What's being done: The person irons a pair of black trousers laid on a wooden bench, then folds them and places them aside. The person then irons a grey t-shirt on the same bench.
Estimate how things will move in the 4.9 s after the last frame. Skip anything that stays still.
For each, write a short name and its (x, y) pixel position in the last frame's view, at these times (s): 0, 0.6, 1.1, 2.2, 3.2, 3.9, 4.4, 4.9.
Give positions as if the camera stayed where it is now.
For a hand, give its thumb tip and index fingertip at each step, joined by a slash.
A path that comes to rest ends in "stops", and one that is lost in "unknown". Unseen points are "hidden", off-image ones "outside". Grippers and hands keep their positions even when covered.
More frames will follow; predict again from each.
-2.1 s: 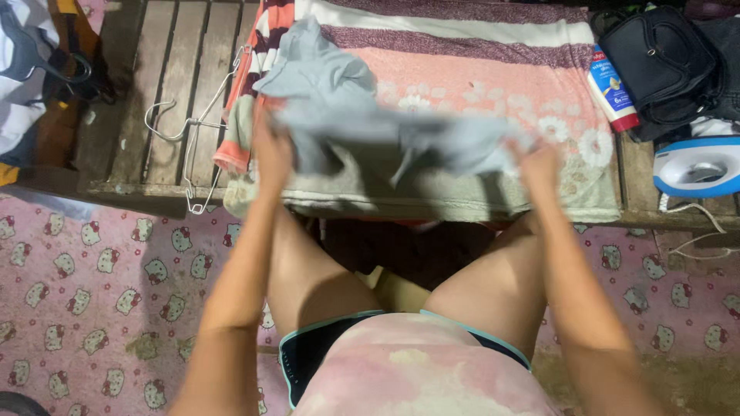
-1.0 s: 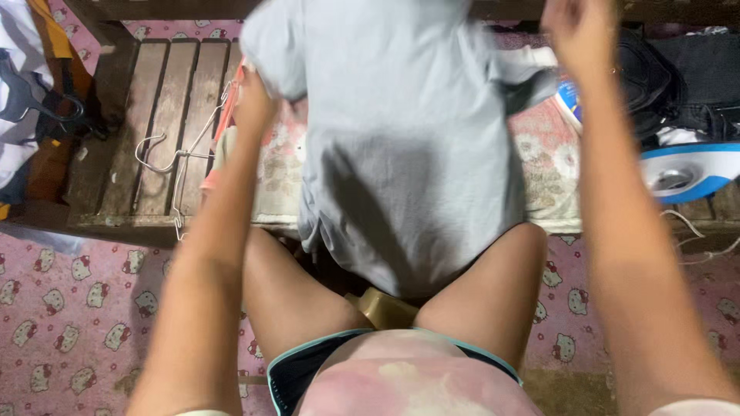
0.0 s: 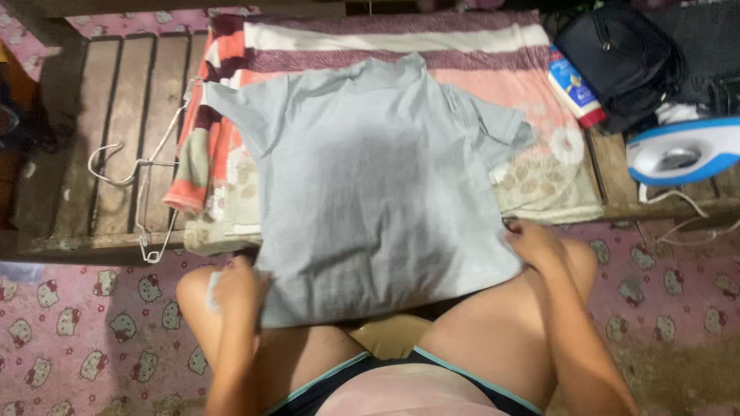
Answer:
grey t-shirt: (376, 196) (377, 150) (386, 161) (384, 159) (369, 167) (377, 166) (379, 168) (369, 167)
blue and white iron: (684, 153) (684, 153) (684, 153) (684, 153) (684, 153) (684, 153) (684, 153) (695, 115)
left hand: (270, 270)/(243, 262) (294, 203)/(281, 194) (356, 114)/(349, 102) (302, 98)/(274, 86) (416, 123)/(412, 116) (438, 107)/(433, 103) (442, 110)/(433, 105) (417, 121)/(401, 114)
right hand: (506, 230)/(513, 226) (496, 149)/(507, 146) (505, 162)/(510, 172) (492, 182)/(495, 188) (509, 156)/(522, 160) (501, 174)/(514, 172) (566, 175)/(579, 177) (662, 141)/(689, 138)

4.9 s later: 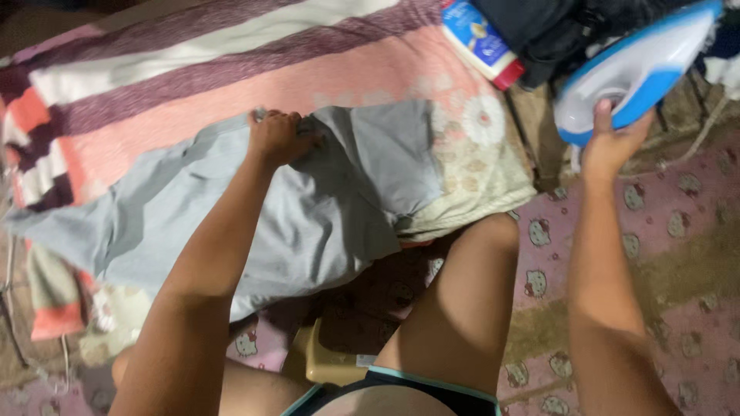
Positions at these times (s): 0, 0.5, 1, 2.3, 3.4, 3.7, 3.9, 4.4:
grey t-shirt: (277, 208) (271, 222) (265, 219) (268, 223) (278, 224) (280, 222) (282, 222) (288, 214)
blue and white iron: (634, 75) (325, 225) (317, 169) (257, 181) (298, 170) (305, 214) (305, 216) (353, 190)
left hand: (316, 135)/(295, 130) (301, 141)/(294, 141) (298, 141)/(294, 143) (294, 137)/(296, 142) (288, 135)/(290, 139) (288, 132)/(288, 137) (301, 128)/(289, 134) (321, 122)/(312, 122)
right hand: (600, 101)/(630, 89) (368, 174)/(385, 152) (363, 130)/(380, 107) (339, 150)/(352, 125) (370, 134)/(393, 120) (387, 177)/(413, 152) (390, 178)/(394, 146) (412, 147)/(423, 118)

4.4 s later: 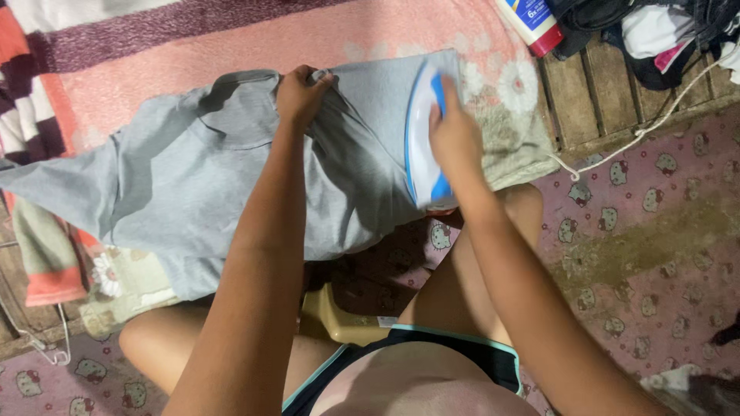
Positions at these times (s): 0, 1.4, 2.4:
blue and white iron: (430, 136) (445, 148) (439, 151)
right hand: (435, 104)/(448, 72) (454, 119)/(467, 88) (437, 126)/(442, 91)

